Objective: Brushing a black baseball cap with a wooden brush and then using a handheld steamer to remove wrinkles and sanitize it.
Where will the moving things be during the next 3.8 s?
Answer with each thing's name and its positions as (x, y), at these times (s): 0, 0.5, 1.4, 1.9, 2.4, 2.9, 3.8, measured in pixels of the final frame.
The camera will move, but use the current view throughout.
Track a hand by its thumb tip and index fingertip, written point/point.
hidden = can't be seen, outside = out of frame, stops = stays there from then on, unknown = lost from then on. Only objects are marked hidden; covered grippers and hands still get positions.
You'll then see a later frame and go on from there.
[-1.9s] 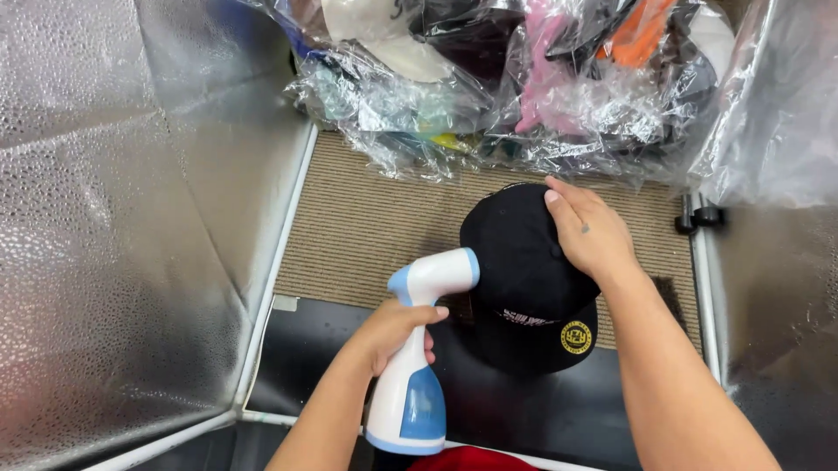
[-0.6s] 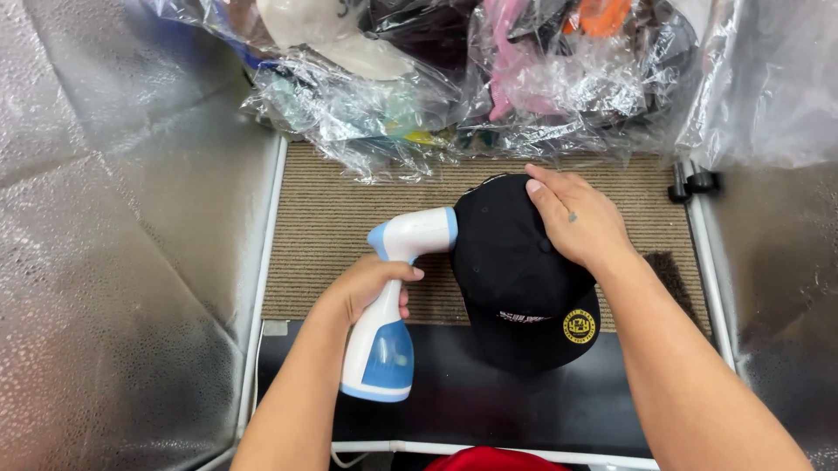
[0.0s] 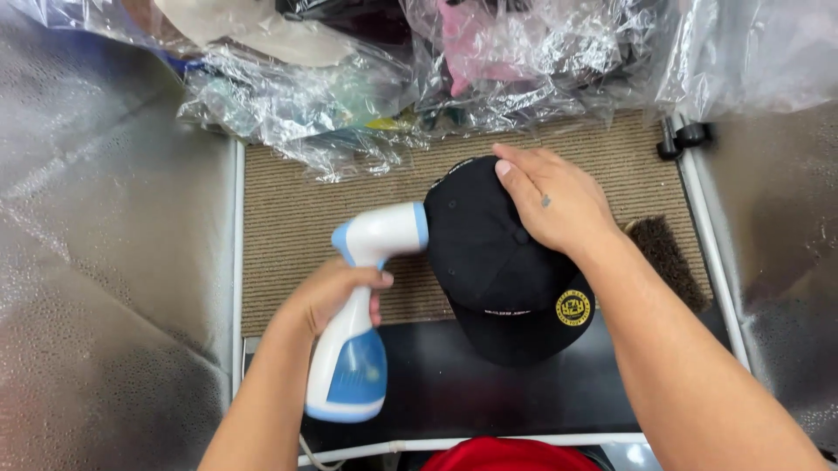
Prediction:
white and blue handheld steamer: (357, 307) (359, 296) (374, 339) (363, 236) (351, 351) (364, 303) (447, 345)
left hand: (392, 282)/(385, 284) (392, 272)/(387, 273) (400, 314)/(391, 310) (411, 208)/(394, 194) (377, 347)/(350, 314) (390, 296)/(373, 277) (472, 331)/(448, 285)
right hand: (503, 161)/(497, 150) (499, 160)/(496, 149) (502, 159)/(496, 147) (515, 155)/(501, 148) (515, 158)/(504, 145) (515, 160)/(502, 149) (574, 202)/(540, 221)

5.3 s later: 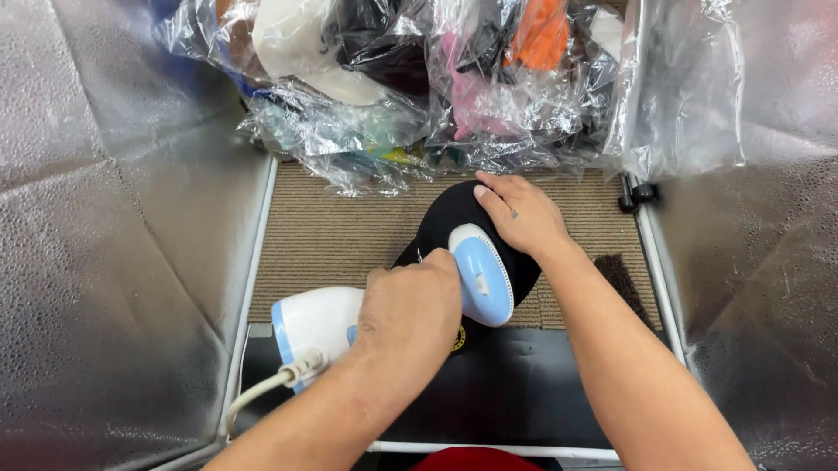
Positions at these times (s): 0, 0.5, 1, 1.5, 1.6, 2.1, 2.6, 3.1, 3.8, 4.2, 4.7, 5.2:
white and blue handheld steamer: (390, 307) (367, 289) (363, 295) (376, 313) (397, 310) (394, 366) (385, 344) (377, 321) (385, 314) (400, 367) (402, 362) (415, 363)
left hand: (427, 292)/(429, 285) (398, 268)/(394, 262) (388, 279)/(382, 267) (413, 300)/(402, 284) (434, 300)/(428, 282) (418, 341)/(409, 345) (408, 310)/(401, 320) (400, 287)/(392, 295) (413, 298)/(413, 289) (422, 387)/(409, 357) (427, 375)/(417, 347) (438, 380)/(429, 351)

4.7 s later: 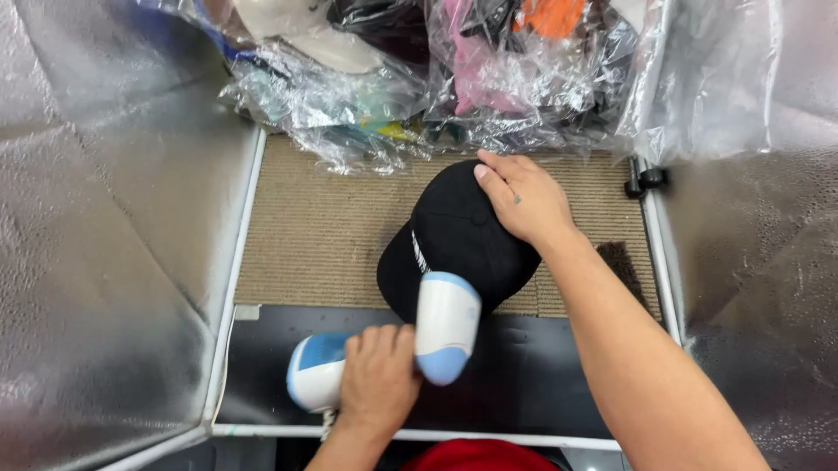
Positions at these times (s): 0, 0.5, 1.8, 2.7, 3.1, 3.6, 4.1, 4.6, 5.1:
black baseball cap: (462, 245) (461, 245) (483, 254) (464, 238) (468, 243) (464, 249) stops
white and blue handheld steamer: (393, 349) (404, 350) (410, 314) (384, 295) (317, 307) (325, 256) (324, 270) (325, 271) (336, 269)
left hand: (418, 362)/(408, 335) (429, 368)/(421, 339) (430, 304)/(425, 297) (408, 273)/(395, 259) (359, 316)/(354, 268) (399, 257)/(374, 199) (393, 248)/(378, 224) (395, 252)/(381, 226) (401, 249)/(387, 219)
right hand: (482, 168)/(481, 153) (482, 169)/(481, 154) (538, 207)/(548, 160) (521, 221)/(540, 208) (478, 197)/(492, 162) (467, 191)/(487, 186) (463, 197)/(461, 186) (466, 192)/(460, 184) (469, 190)/(464, 183)

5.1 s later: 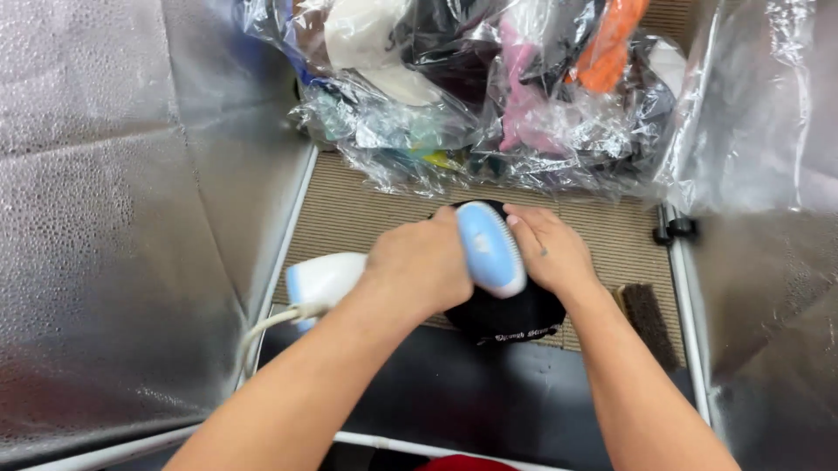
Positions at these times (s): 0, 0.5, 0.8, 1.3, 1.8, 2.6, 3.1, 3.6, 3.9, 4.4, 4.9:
black baseball cap: (503, 275) (494, 269) (494, 268) (495, 268) (497, 266) (500, 257) (498, 255) (500, 258) (504, 259) (495, 257) (503, 259)
white and blue handheld steamer: (409, 268) (394, 371) (384, 366) (376, 349) (285, 213) stops
wooden bristle brush: (648, 324) (648, 324) (648, 324) (648, 324) (648, 324) (645, 318) (655, 319) (605, 295) (476, 405) (564, 245) (468, 367)
left hand: (452, 262)/(439, 234) (421, 370)/(414, 354) (411, 349)/(407, 340) (403, 350)/(389, 339) (320, 206)/(268, 204) (355, 291)/(320, 278) (472, 266)/(468, 235) (480, 235)/(489, 211) stops
right hand: (513, 217)/(505, 211) (517, 219)/(508, 209) (519, 217)/(510, 206) (524, 217)/(518, 211) (502, 342)/(574, 286) (625, 326)/(668, 297) (692, 320)/(647, 299) (605, 297)/(618, 253) (485, 444)/(452, 411) (550, 271)/(572, 239) (468, 409)/(450, 379)

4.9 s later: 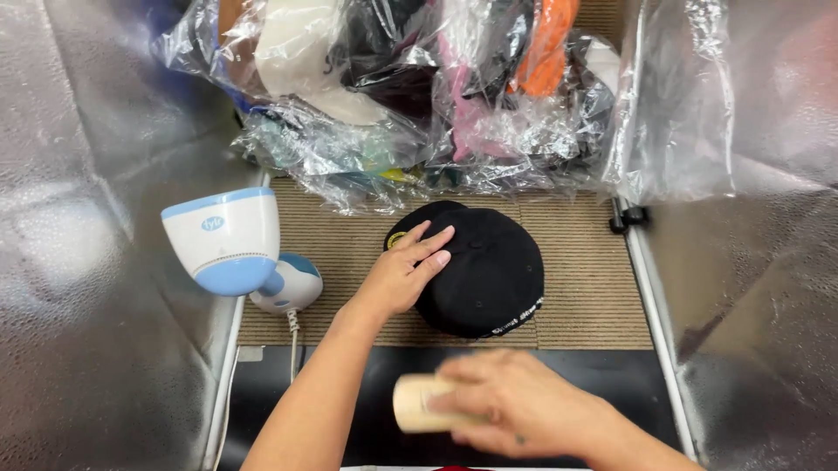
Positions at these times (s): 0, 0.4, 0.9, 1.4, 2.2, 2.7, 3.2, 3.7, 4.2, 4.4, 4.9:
black baseball cap: (471, 270) (471, 260) (468, 269) (472, 270) (466, 266) (464, 269) (464, 269) (464, 272) (456, 293) stops
wooden bristle brush: (443, 403) (470, 306) (446, 411) (468, 352) (507, 296) (516, 266) (545, 275) (552, 262) (523, 289) (543, 276) (553, 319)
left hand: (444, 256)/(451, 231) (441, 258)/(449, 232) (442, 257)/(449, 232) (442, 259)/(449, 233) (440, 258)/(448, 232) (442, 258)/(447, 232) (441, 259)/(447, 234) (438, 271)/(408, 241) (425, 282)/(404, 249) (419, 280)/(397, 248) (421, 284)/(402, 253)
right hand: (450, 438)/(429, 408) (470, 339)/(469, 311) (447, 444)/(425, 416) (471, 364)/(450, 350) (497, 320)/(508, 293) (503, 291)/(514, 265) (534, 302)/(552, 266) (564, 253)/(558, 241) (532, 299)/(538, 267) (542, 294)/(553, 257) (557, 323)/(565, 292)

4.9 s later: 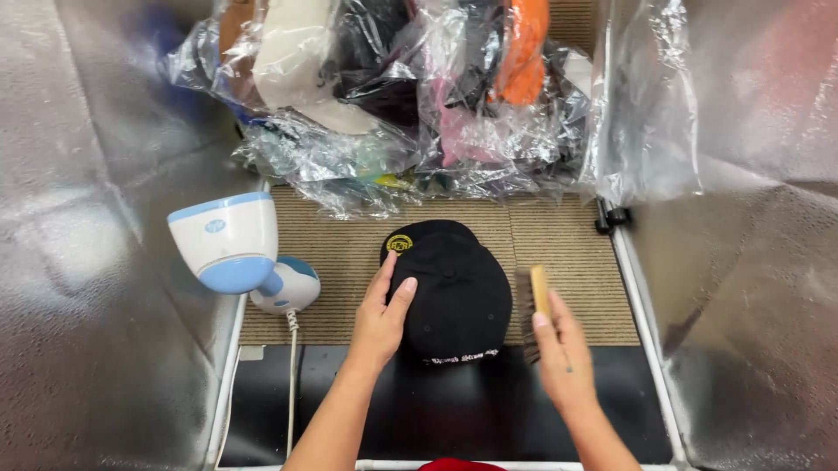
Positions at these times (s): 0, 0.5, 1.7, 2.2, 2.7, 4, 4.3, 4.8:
wooden bristle brush: (536, 313) (460, 262) (518, 329) (541, 344) (541, 328) (534, 225) (449, 272) (522, 242)
left hand: (410, 282)/(393, 254) (426, 312)/(384, 279) (433, 332)/(403, 292) (392, 301)/(373, 278) (392, 281)/(390, 256) (420, 353)/(408, 361) (421, 356)/(413, 353) (431, 361)/(422, 364)
right hand: (541, 318)/(550, 290) (473, 296)/(467, 266) (521, 318)/(515, 307) (554, 349)/(554, 332) (558, 330)/(542, 324) (536, 233)/(540, 210) (453, 303)/(438, 269) (531, 265)/(539, 230)

